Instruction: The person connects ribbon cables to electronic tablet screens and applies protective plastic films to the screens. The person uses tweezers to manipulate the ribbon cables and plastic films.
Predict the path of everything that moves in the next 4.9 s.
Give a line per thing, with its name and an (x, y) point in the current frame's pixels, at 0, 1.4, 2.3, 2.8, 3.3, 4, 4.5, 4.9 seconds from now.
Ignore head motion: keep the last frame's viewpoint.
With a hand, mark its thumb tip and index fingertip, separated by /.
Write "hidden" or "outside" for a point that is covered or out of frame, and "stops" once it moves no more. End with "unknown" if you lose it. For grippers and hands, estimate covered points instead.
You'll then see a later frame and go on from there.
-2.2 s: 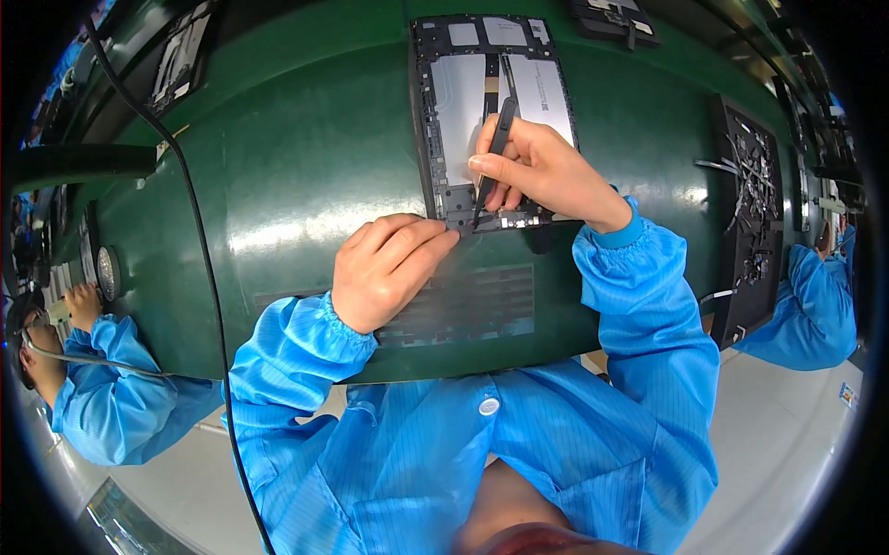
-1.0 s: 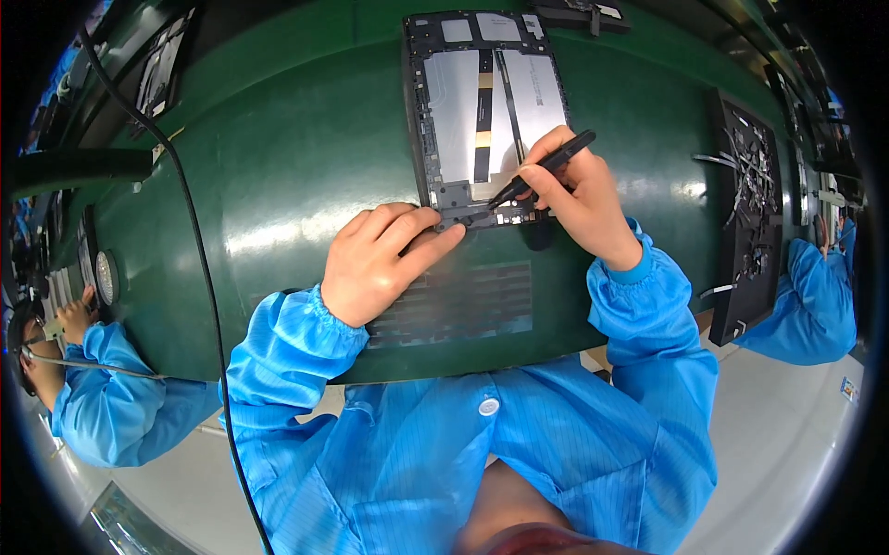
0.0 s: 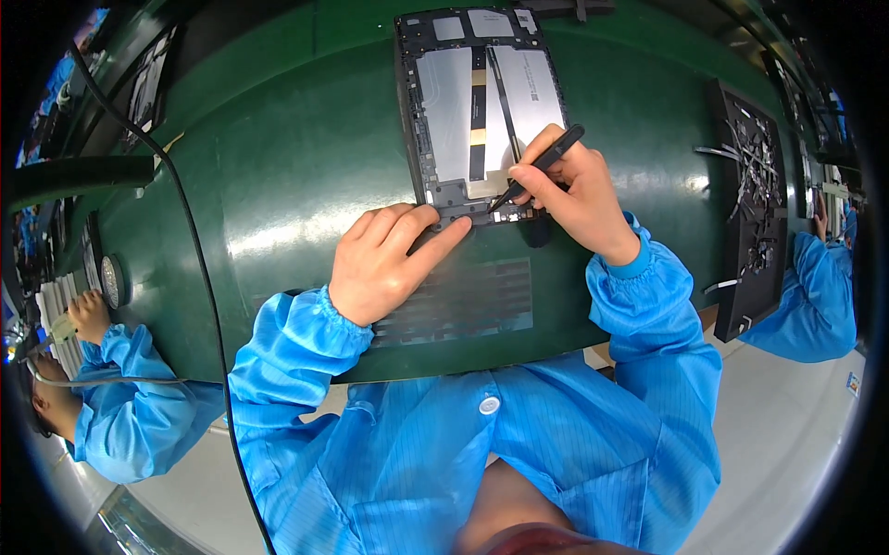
black tweezers: (538, 166) (484, 105) (581, 138) (589, 198) (548, 224) (501, 220) (501, 224) (505, 228)
tablet screen assembly: (481, 112) (241, 7) stops
tablet screen assembly: hidden (125, 116) (407, 125) (474, 125) (482, 131) stops
left hand: (422, 247)/(463, 223) (129, 137)/(131, 149) (412, 238)/(439, 252) (423, 269)/(407, 196) (445, 230)/(446, 211) (453, 247)/(456, 234) (439, 271)/(453, 253) (423, 284)/(455, 254)
right hand: (511, 172)/(523, 169) (471, 100)/(468, 99) (555, 135)/(566, 98) (545, 247)/(566, 167) (508, 231)/(509, 188) (480, 238)/(473, 214) (480, 247)/(469, 221) (481, 248)/(469, 219)

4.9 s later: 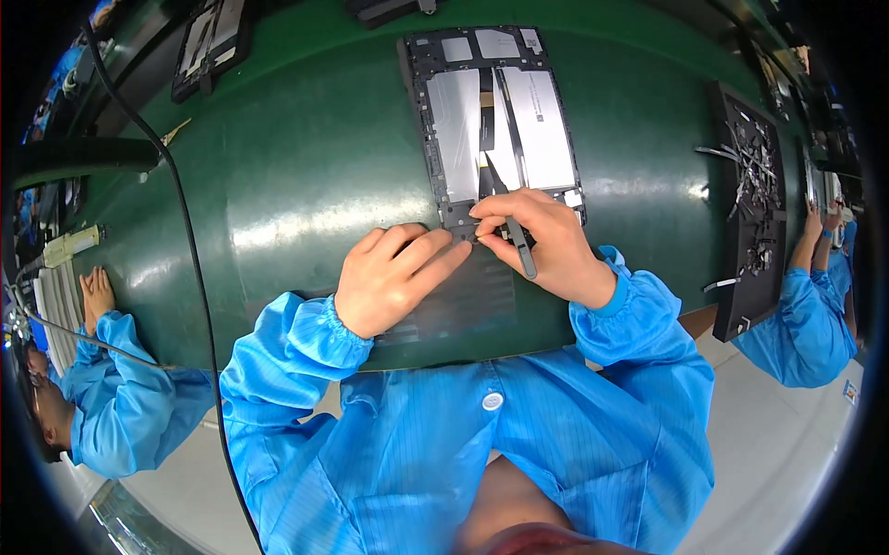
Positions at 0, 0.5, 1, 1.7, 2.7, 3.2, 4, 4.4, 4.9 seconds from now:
black tweezers: (511, 219) (553, 228) (539, 245) (559, 228) (550, 271) (523, 273) (497, 167) (496, 172) (496, 175)
left hand: (426, 275)/(461, 245) (429, 275)/(467, 240) (428, 272)/(470, 240) (426, 271)/(468, 240) (454, 331)/(492, 314) (454, 330)/(493, 318) (426, 269)/(450, 248) stops
right hand: (487, 239)/(476, 209) (523, 241)/(503, 204) (515, 250)/(498, 230) (533, 231)/(521, 223) (532, 280)/(514, 273) (501, 293)/(512, 277) (473, 172)/(481, 177) (472, 179)/(477, 177) (472, 184)/(476, 183)

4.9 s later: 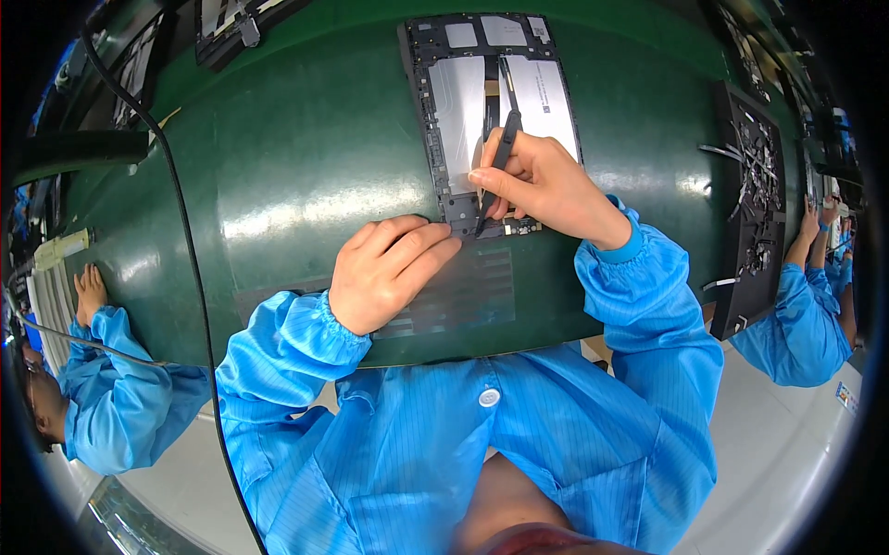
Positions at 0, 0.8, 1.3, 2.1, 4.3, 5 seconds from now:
black tweezers: (497, 166) (499, 165) (525, 165) (543, 179) (570, 124) (612, 160)
tablet screen assembly: (492, 119) (494, 120) (495, 121) (506, 121) outside outside
tablet screen assembly: hidden hidden hidden hidden (184, 42) (498, 122)
left hand: (424, 263)/(450, 240) (426, 267)/(467, 242) (428, 260)/(467, 240) (423, 263)/(472, 233) (170, 64)/(168, 72) (401, 195)/(389, 152)
right hand: (473, 175)/(477, 174) (474, 173)/(481, 172) (504, 173)/(512, 168) (518, 182)/(531, 183) (551, 116)/(538, 97) (566, 183)/(597, 118)

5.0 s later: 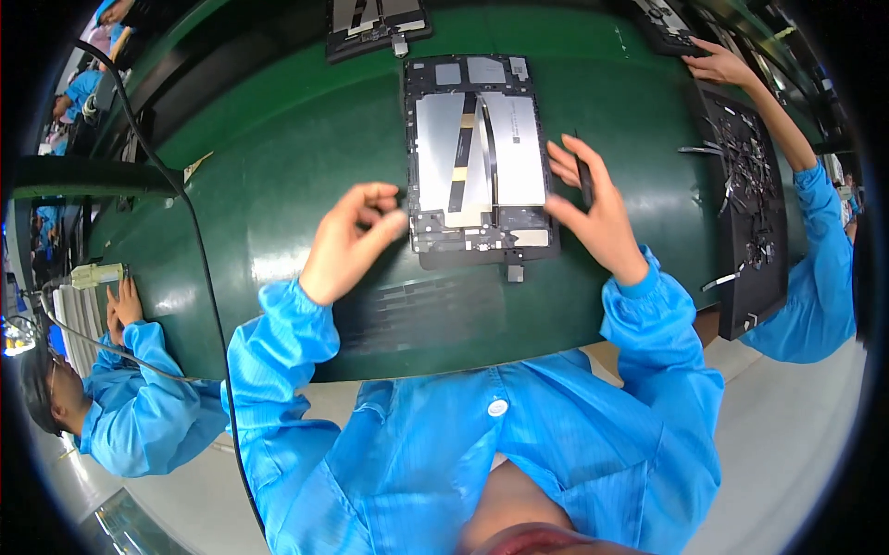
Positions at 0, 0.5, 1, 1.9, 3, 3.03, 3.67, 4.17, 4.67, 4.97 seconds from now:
black tweezers: (583, 173) (597, 213) (487, 213) (485, 219) (483, 214) (483, 214) (489, 215) (517, 230) (518, 246) (537, 228)
left hand: (401, 225)/(389, 190) (415, 251)/(418, 211) (431, 241)/(438, 227) (445, 242)/(446, 228) (443, 252)/(440, 240) (442, 252)/(440, 240) (417, 271)/(448, 244) stops
right hand: (544, 202)/(565, 139) (556, 235)/(574, 184) (468, 229)/(456, 191) (464, 235)/(450, 212) (468, 238)/(448, 206) (468, 238)/(448, 206) (473, 236)/(451, 203) (486, 235)/(472, 203) (493, 251)/(479, 230) (512, 235)/(502, 224)

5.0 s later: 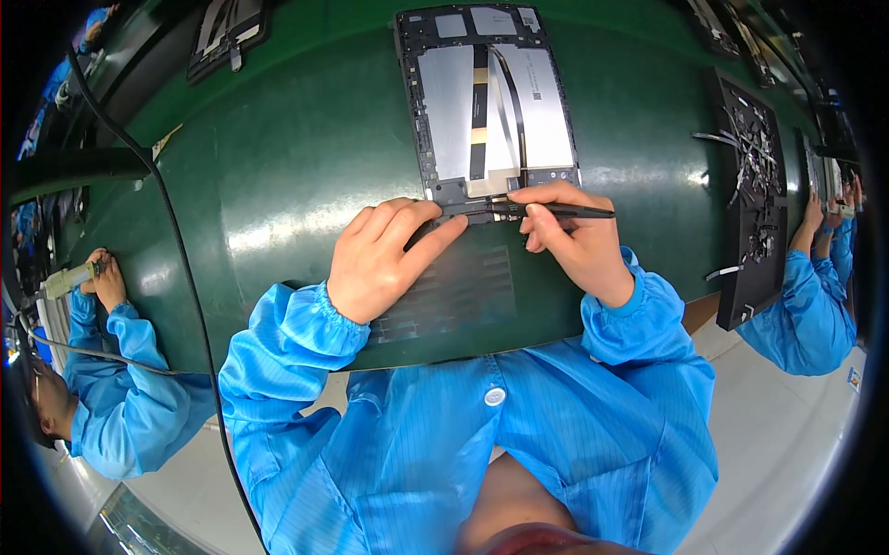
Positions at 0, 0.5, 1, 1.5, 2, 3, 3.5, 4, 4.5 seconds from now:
black tweezers: (553, 210) (533, 230) (531, 217) (532, 248) (528, 252) (488, 144) (491, 150) (492, 153) (535, 165)
left hand: (420, 250)/(457, 220) (415, 254)/(449, 223) (416, 243)/(442, 217) (442, 308)/(483, 299) (443, 309)/(485, 300) (419, 236)/(437, 219) (419, 242)/(439, 224) (417, 259)/(454, 231) (416, 251)/(454, 226)
right hand: (524, 216)/(513, 202) (505, 230)/(489, 208) (508, 227)/(492, 214) (511, 267)/(517, 251) (506, 265)/(515, 257) (463, 147)/(472, 152) (465, 151)/(477, 157) (466, 155)/(479, 159) (514, 167)/(523, 162)

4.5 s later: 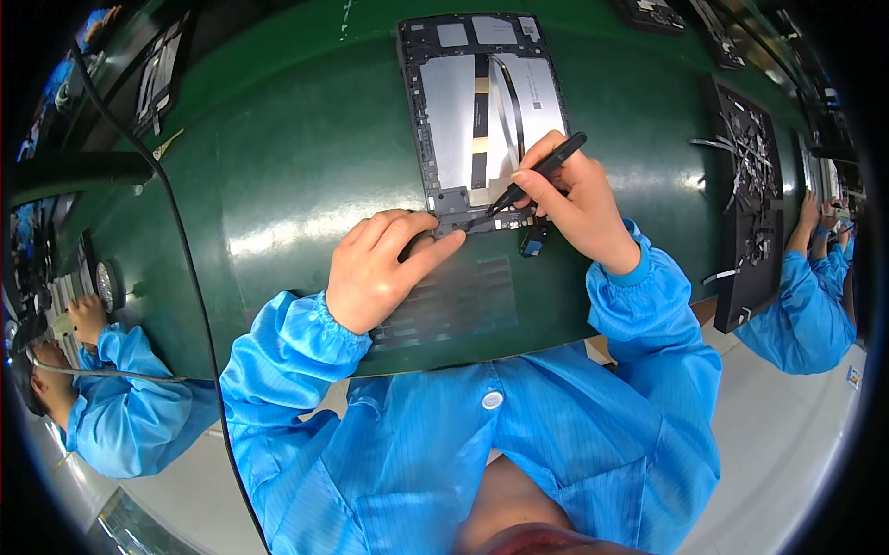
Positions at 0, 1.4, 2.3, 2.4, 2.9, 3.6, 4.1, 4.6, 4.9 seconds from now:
black tweezers: (535, 173) (546, 176) (671, 88) (669, 77) (631, 7) (619, 150) (618, 163) (505, 203) (510, 208)
tablet screen assembly: (483, 118) (488, 126) outside outside outside stops
tablet screen assembly: (650, 11) (650, 11) (650, 11) (650, 11) outside (584, 114) (524, 140) (519, 136) (507, 135)
left hand: (419, 257)/(456, 233) (431, 257)/(482, 226) (335, 39)/(335, 9) (326, 31)/outside (526, 11)/outside (445, 214)/(429, 132) (447, 239)/(445, 196) (454, 233)/(453, 221) (451, 246)/(451, 233)
right hand: (514, 176)/(524, 171) (522, 172)/(534, 176) (662, 71)/(652, 56) (661, 59)/(659, 49) (630, 6)/(640, 3) (585, 155)/(596, 125) (591, 160)/(596, 137) (484, 231)/(482, 199) (482, 234)/(483, 208)

